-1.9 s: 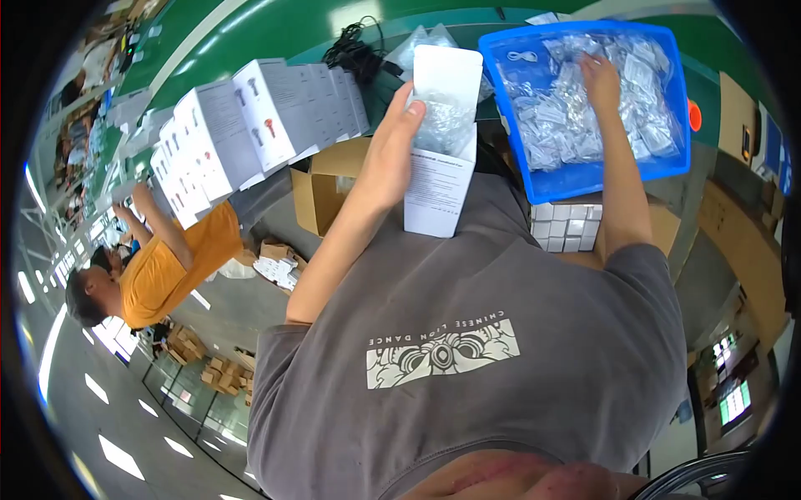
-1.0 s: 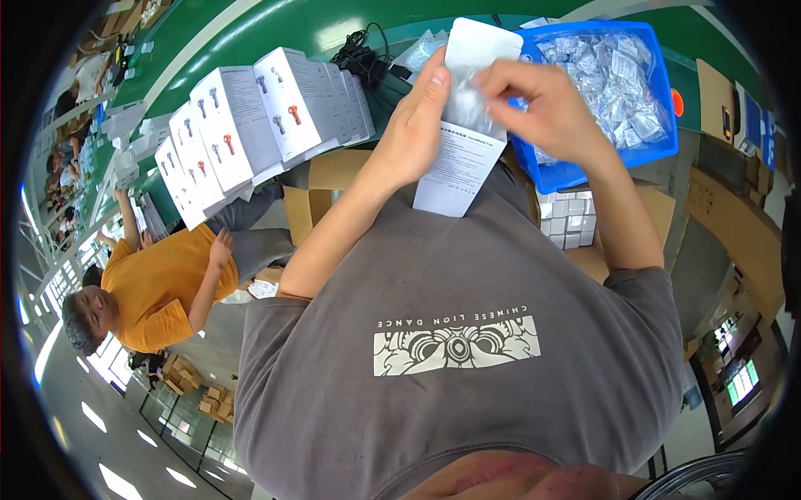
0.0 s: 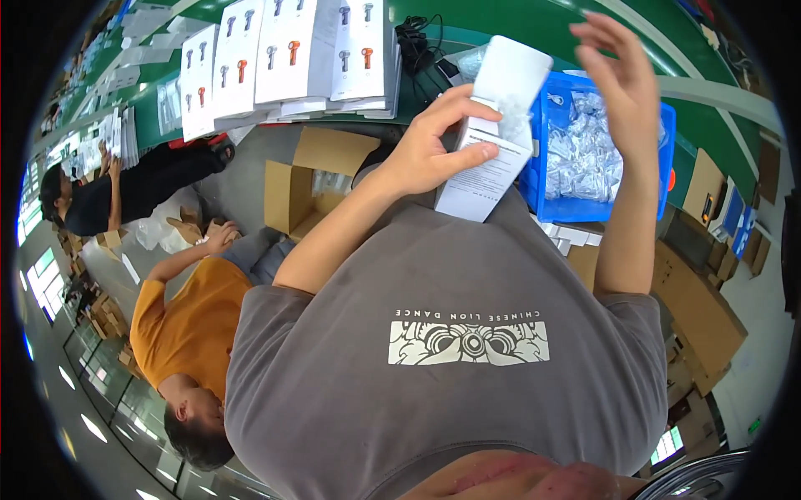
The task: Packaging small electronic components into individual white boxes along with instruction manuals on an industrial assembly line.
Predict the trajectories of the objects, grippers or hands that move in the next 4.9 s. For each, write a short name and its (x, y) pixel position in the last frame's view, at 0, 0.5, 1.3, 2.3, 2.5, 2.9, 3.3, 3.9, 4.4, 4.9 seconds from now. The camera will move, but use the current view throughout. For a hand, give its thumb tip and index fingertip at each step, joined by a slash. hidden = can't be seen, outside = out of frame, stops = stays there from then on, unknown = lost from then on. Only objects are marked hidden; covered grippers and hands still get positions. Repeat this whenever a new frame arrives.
white product box: (488, 150) (477, 152) (467, 147) (383, 16) (385, 26) (412, 24) (390, 18) (349, 22) (349, 22) hidden
white product box: hidden hidden hidden hidden hidden hidden hidden hidden (226, 19) (235, 6)
left hand: (489, 149)/(497, 118) (488, 142)/(485, 113) (479, 134)/(446, 81) (215, 153)/(222, 137) (237, 120)/(244, 107) (254, 123)/(261, 116) (261, 129)/(265, 120) (272, 154)/(281, 144) (364, 133)/(370, 128) (283, 146)/(282, 140)
right hand: (592, 51)/(577, 28) (500, 101)/(486, 82) (488, 125)/(468, 108) outside outside/(378, 1) (396, 6)/(394, 1) (401, 2)/(397, 0) (451, 9)/(434, 18) (407, 41)/(400, 45) (250, 6)/(244, 0)

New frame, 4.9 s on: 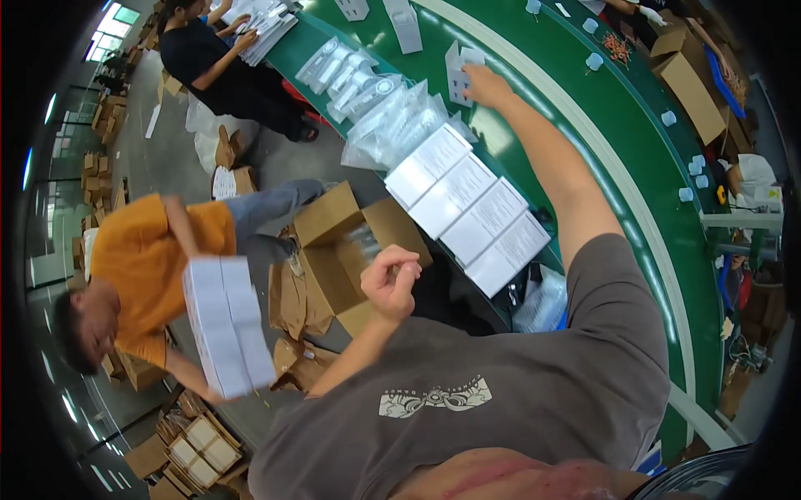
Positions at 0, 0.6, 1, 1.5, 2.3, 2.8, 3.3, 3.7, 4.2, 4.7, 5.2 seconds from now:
white product box: (464, 72) (684, 250) (572, 371) (553, 382) (527, 337) (552, 333) (529, 323) (528, 327) (526, 323) (526, 320) (432, 142)
bagged white cable: hidden hidden (590, 371) (610, 399) hidden hidden hidden hidden hidden hidden hidden
left hand: (409, 256)/(413, 252) (590, 248)/(587, 141) (532, 377)/(574, 312) (520, 382)/(572, 332) (492, 345)/(542, 287) (510, 314)/(561, 247) (507, 326)/(551, 294) (508, 335)/(547, 315) (519, 331)/(550, 295) (525, 331)/(555, 275) (458, 156)/(445, 98)
right hand: (463, 75)/(464, 63) (658, 277)/(665, 258) (587, 368)/(590, 371) (624, 403)/(627, 394) (519, 355)/(510, 354) (556, 332)/(560, 311) (553, 330)/(551, 320) (593, 294)/(597, 285) (557, 318)/(562, 309) (551, 325)/(553, 312) (586, 223)/(584, 207)

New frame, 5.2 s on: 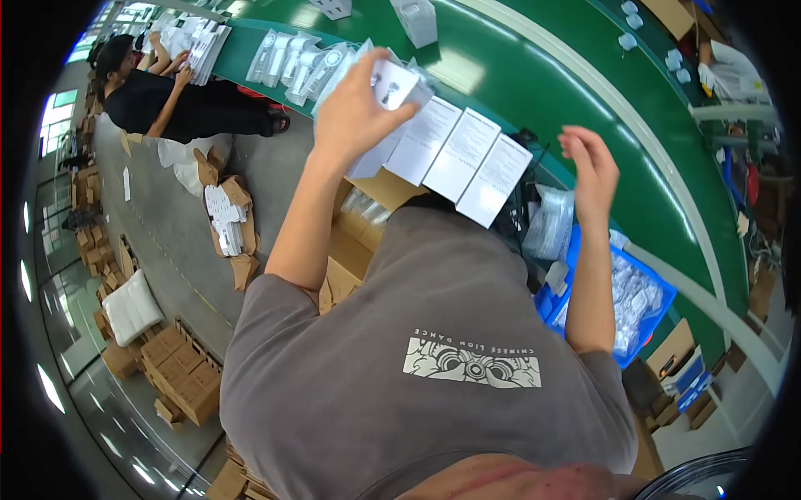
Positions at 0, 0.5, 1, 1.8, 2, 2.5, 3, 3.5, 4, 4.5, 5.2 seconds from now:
white product box: (390, 100) (383, 124) (383, 124) (383, 124) (383, 124) (383, 124) (383, 124) (383, 124) (383, 124) hidden hidden
white product box: (416, 20) (440, 14) (611, 110) (598, 248) (596, 259) (595, 271) (591, 272) (557, 270) (551, 282) (546, 290) (541, 288)
bagged white cable: hidden hidden hidden (613, 308) (635, 283) (619, 260) (601, 249) hidden hidden hidden hidden
left hand: (422, 105)/(392, 53) (364, 101)/(343, 78) (549, 186)/(544, 92) (557, 271)/(575, 203) (556, 276)/(576, 210) (556, 289)/(581, 216) (552, 287)/(578, 215) (544, 273)/(559, 217) (535, 279)/(564, 243) (541, 294)/(555, 255) (544, 290)/(546, 218)
right hand: (571, 139)/(566, 124) (455, 30)/(449, 24) (604, 192)/(614, 177) (619, 308)/(618, 316) (652, 295)/(656, 307) (620, 244)/(632, 249) (595, 284)/(597, 273) (624, 255)/(613, 247) (605, 244)/(609, 230) (592, 224)/(587, 212) (562, 277)/(560, 261)

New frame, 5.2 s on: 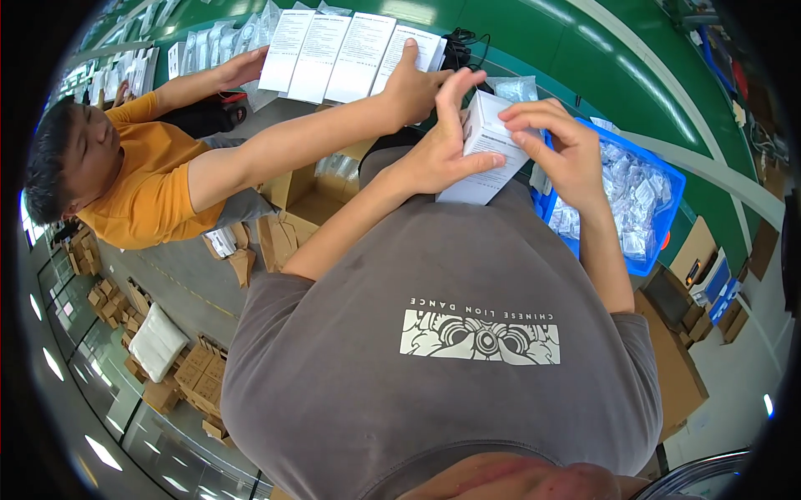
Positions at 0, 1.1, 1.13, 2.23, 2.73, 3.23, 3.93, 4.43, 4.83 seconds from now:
white product box: (488, 150) (436, 92) (416, 81) (321, 71) stops
white product box: outside outside outside outside (471, 91) (536, 124) (466, 113) (468, 104) (438, 101)
bagged white cable: hidden hidden hidden hidden (601, 188) (624, 165) (489, 110) hidden hidden
left hand: (503, 162)/(475, 79) (447, 125)/(412, 78) (429, 112)/(391, 70) (381, 17)/outside (460, 103)/(454, 59) (512, 144)/(519, 83) (448, 132)/(482, 73) (454, 130)/(469, 66) (433, 120)/(451, 64)
right hand: (519, 141)/(509, 120) (543, 125)/(541, 106) (533, 124)/(529, 110) outside (595, 187)/(604, 188) (629, 177)/(631, 175) (490, 102)/(492, 103) (458, 105)/(472, 99) (487, 78)/(491, 59)

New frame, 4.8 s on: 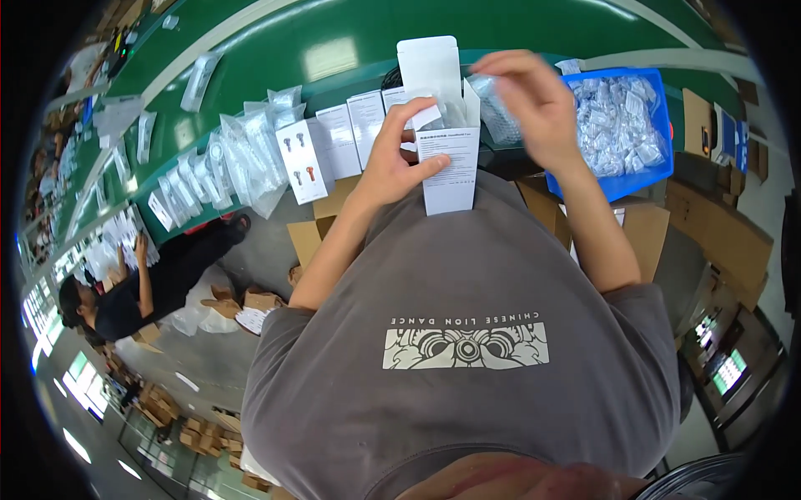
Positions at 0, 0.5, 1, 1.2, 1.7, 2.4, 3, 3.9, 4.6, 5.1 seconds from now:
white product box: (448, 150) (470, 165) (461, 159) (455, 158) (435, 156) (337, 146) (343, 149) hidden hidden hidden
bubble wrap pouch: (496, 110) (496, 110) (496, 110) (496, 110) (496, 110) (496, 110) (496, 110) (509, 105) (479, 100) (491, 102)
left hand: (447, 163)/(432, 102) (470, 181)/(475, 131) (467, 167)/(450, 112) (462, 157)/(423, 101) (451, 155)/(413, 103) (364, 123)/(331, 101) (412, 142)/(408, 125) (452, 179)/(447, 171) (386, 155)/(387, 150) (423, 175)/(420, 173)
right hand: (483, 110)/(474, 87) (486, 63)/(479, 57) (466, 120)/(455, 108) (463, 126)/(452, 116) (450, 128)/(435, 120) (453, 82)/(446, 82) (527, 89)/(525, 88) (496, 92)/(508, 72) (494, 99)/(504, 74) (504, 88)/(506, 81)

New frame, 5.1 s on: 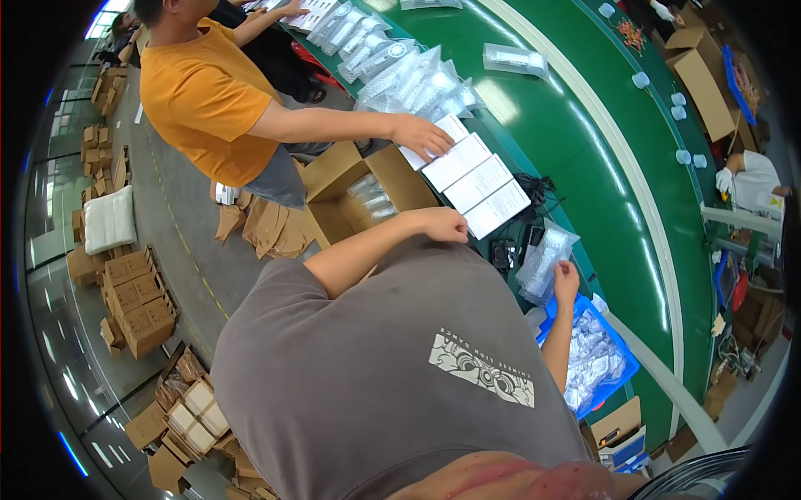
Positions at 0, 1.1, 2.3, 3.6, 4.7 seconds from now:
bubble-wrapped handheld fan: (516, 60) (516, 60) (542, 110) (442, 265) (374, 206)
bubble-wrapped handheld fan: (423, 90) (423, 90) (417, 99) (377, 234) (355, 218)
left hand: (463, 242)/(460, 238) (438, 234)/(437, 227) (438, 111)/(432, 68) (378, 243)/(374, 219) (353, 224)/(351, 222)
right hand: (555, 265)/(560, 263) (553, 206)/(561, 195) (548, 141)/(550, 122) (457, 283)/(458, 265) (390, 218)/(386, 206)

